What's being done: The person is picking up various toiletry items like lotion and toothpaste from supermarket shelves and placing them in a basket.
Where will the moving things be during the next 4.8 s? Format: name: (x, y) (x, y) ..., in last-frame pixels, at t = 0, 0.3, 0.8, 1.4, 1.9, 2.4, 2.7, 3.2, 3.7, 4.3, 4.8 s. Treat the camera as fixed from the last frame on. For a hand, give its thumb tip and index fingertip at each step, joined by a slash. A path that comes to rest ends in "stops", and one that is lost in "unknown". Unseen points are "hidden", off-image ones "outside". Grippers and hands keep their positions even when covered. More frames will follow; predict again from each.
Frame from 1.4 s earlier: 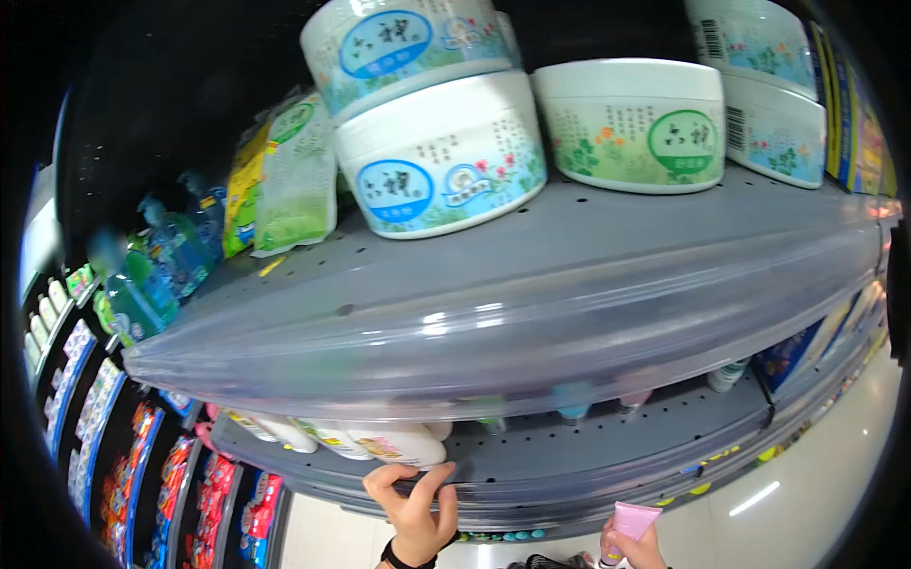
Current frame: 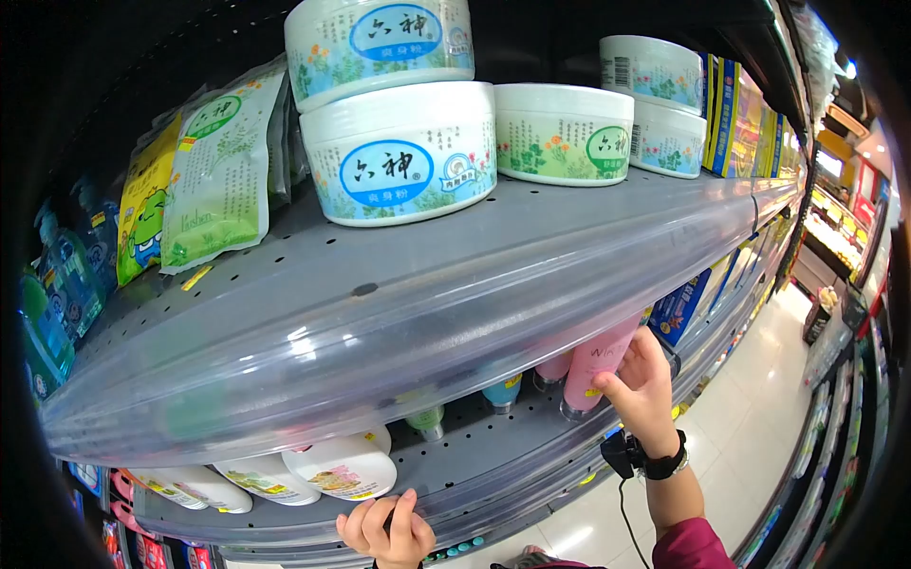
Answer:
pink lotion tube: (595, 361) (589, 359) (581, 349) (632, 291) hidden hidden hidden hidden hidden hidden hidden
left hand: (401, 515)/(402, 493) (402, 513)/(403, 490) (404, 498)/(397, 476) (687, 459)/(698, 453) (803, 420)/(808, 420) (814, 344)/(819, 342) (811, 326)/(815, 323) (815, 310)/(819, 308) (838, 296)/(840, 295) (831, 265)/(834, 264) (823, 249)/(824, 250)
right hand: (589, 378)/(605, 326) (589, 368)/(604, 319) (573, 383)/(596, 339) (770, 458)/(772, 450) (811, 492)/(815, 488) (876, 364)/(875, 360) (879, 297)/(880, 292) (870, 279)/(871, 277) (871, 268)/(873, 267) (855, 239)/(857, 240) (851, 265)/(852, 267)

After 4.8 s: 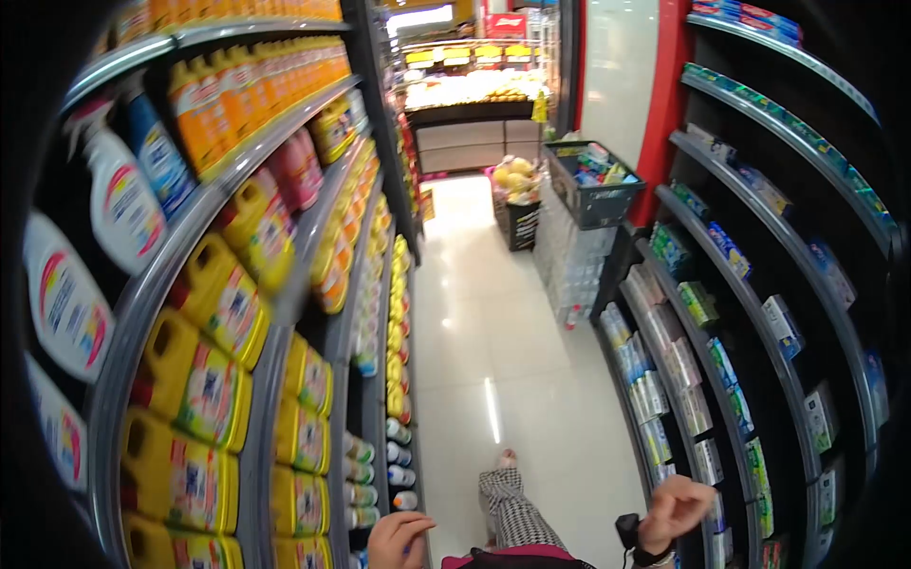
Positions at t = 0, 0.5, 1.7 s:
left hand: (410, 539)/(421, 529) (504, 266)/(514, 256) (521, 132)/(526, 131)
right hand: (662, 489)/(678, 487) (600, 266)/(610, 270) (571, 149)/(574, 149)

